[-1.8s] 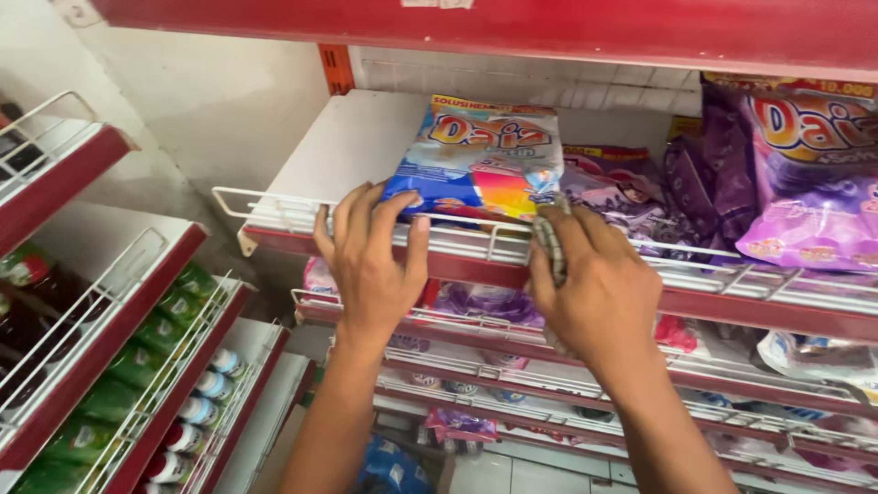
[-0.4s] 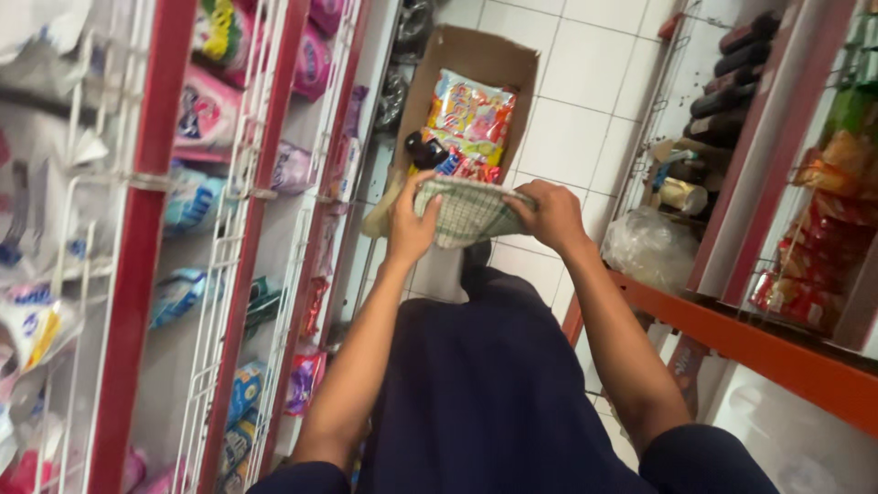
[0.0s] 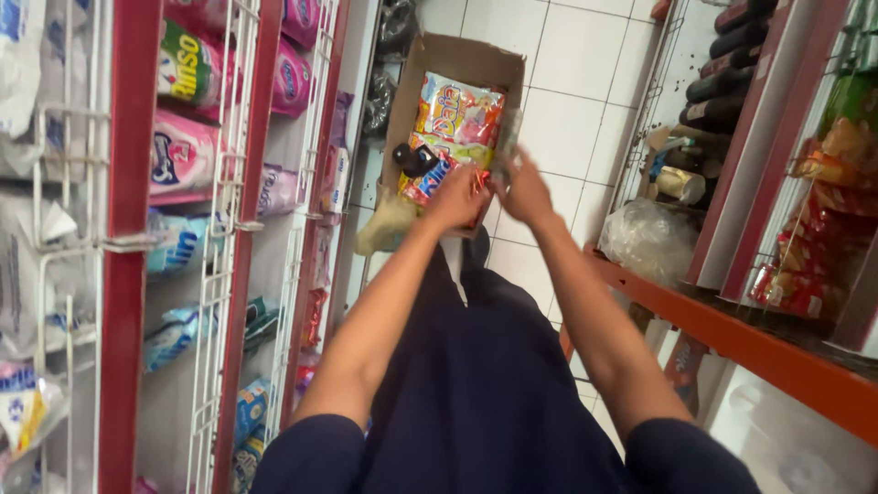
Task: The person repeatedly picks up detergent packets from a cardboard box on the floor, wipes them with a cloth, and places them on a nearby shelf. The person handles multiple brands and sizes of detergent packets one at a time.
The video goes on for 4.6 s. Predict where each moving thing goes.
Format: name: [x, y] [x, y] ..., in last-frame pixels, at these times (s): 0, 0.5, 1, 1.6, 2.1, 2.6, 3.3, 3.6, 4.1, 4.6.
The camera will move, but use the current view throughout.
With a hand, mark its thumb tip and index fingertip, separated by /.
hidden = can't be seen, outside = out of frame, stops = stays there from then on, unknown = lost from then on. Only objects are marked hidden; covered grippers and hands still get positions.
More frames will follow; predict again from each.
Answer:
green checked cloth: [506, 148] [552, 141] [552, 141] [552, 141] [552, 141] [552, 141] [567, 169] [577, 186] [602, 194] [749, 227]
red So Klin detergent packet: [436, 172] [480, 178] [483, 191] [484, 204] [479, 189] [503, 161] [485, 186] [511, 187] [640, 179] [636, 249]
black handheld barcode scanner: [414, 159] [459, 156] [472, 164] [489, 142] [458, 144] stops
left hand: [484, 191]/[478, 161] [459, 178]/[464, 163] [465, 179]/[461, 179] [467, 176]/[472, 171] [458, 188]/[457, 181] [484, 189]/[488, 169] [463, 202]/[462, 176] [485, 207]/[478, 166] [555, 223]/[579, 184] [610, 241]/[639, 206]
right hand: [494, 181]/[498, 151] [501, 178]/[504, 166] [503, 204]/[508, 192] [495, 224]/[504, 215] [488, 200]/[491, 184] [530, 212]/[544, 176] [560, 200]/[558, 193] [584, 201]/[583, 198] [550, 254]/[598, 191] [640, 258]/[733, 210]

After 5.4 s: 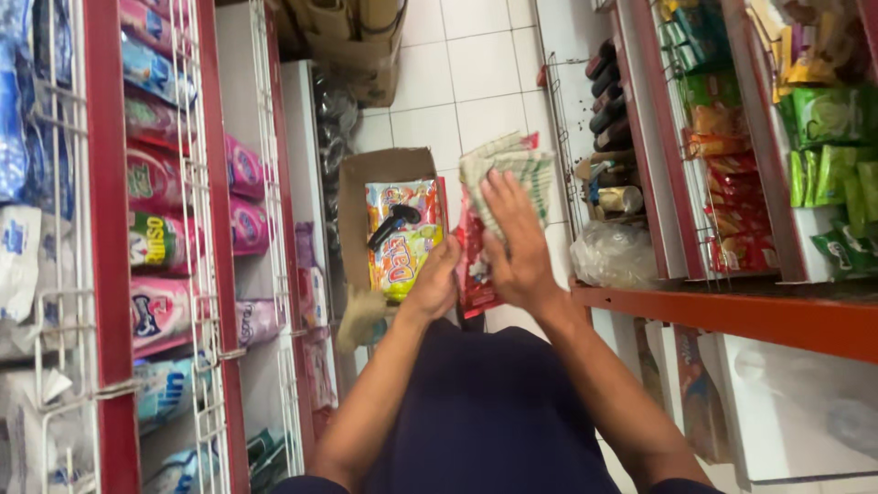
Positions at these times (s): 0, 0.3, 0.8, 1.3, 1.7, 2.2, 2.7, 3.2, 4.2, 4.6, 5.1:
green checked cloth: [508, 181] [479, 235] [493, 231] [438, 253] [421, 247] [451, 228] [405, 241] stops
red So Klin detergent packet: [477, 247] [431, 198] [439, 226] [404, 236] [396, 248] [351, 281] [341, 287] [374, 254] [126, 474] outside outside
left hand: [451, 235]/[483, 220] [412, 243]/[427, 216] [422, 257]/[395, 239] [393, 273]/[416, 248] [403, 280]/[421, 262] [320, 295]/[345, 274] [316, 297]/[331, 279] [357, 285]/[355, 243] outside outside outside
right hand: [490, 237]/[486, 191] [454, 288]/[442, 250] [472, 246]/[481, 209] [438, 302]/[417, 261] [418, 294]/[404, 249] [456, 239]/[452, 225] [417, 265]/[411, 254] [381, 266]/[374, 239] [170, 369]/[141, 368] outside outside

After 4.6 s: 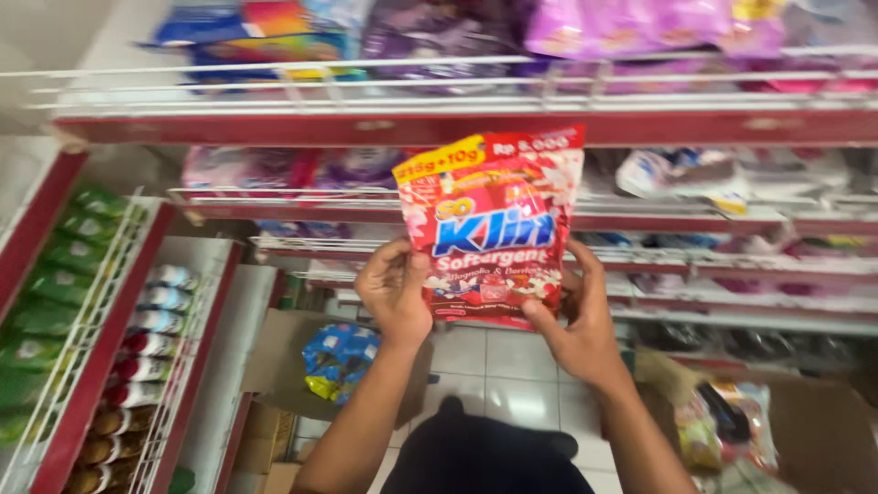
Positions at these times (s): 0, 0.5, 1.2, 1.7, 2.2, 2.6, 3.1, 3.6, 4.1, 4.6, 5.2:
red So Klin detergent packet: [491, 233] [389, 228] [698, 323] outside outside outside outside outside outside outside hidden
left hand: [422, 257]/[418, 248] [310, 260]/[298, 265] [646, 331]/[628, 325] outside outside outside outside outside outside outside outside
right hand: [534, 302]/[564, 247] [442, 296]/[459, 249] [758, 414]/[786, 415] outside outside outside outside outside outside outside outside

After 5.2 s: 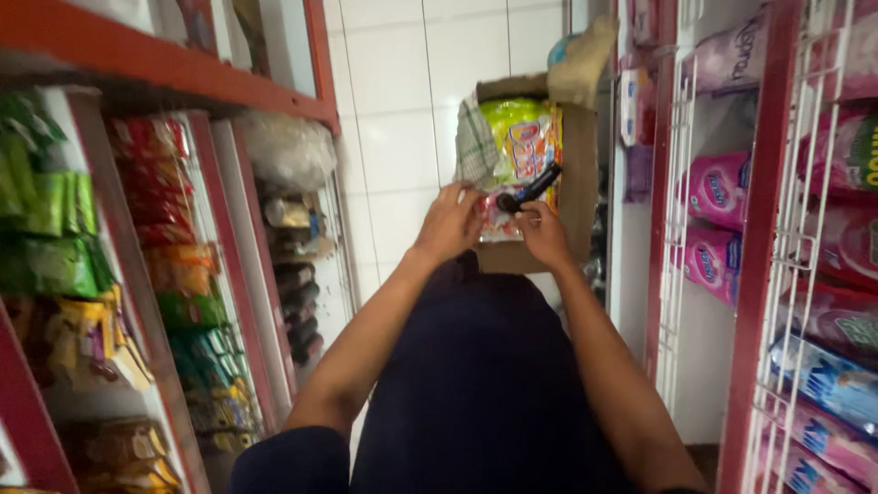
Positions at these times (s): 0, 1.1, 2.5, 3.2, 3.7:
green checked cloth: [475, 141] [385, 135] [385, 142] [424, 144] [453, 146]
yellow Daia detergent packet: [521, 140] [424, 134] [414, 125] [394, 168] [366, 164]
left hand: [482, 220]/[482, 196] [394, 176]/[395, 142] [398, 173]/[399, 155] [388, 180]/[392, 174] [351, 176]/[361, 170]
right hand: [518, 221]/[523, 213] [412, 158]/[406, 134] [452, 147]/[463, 151] [451, 138]/[445, 143] [453, 152]/[457, 149]

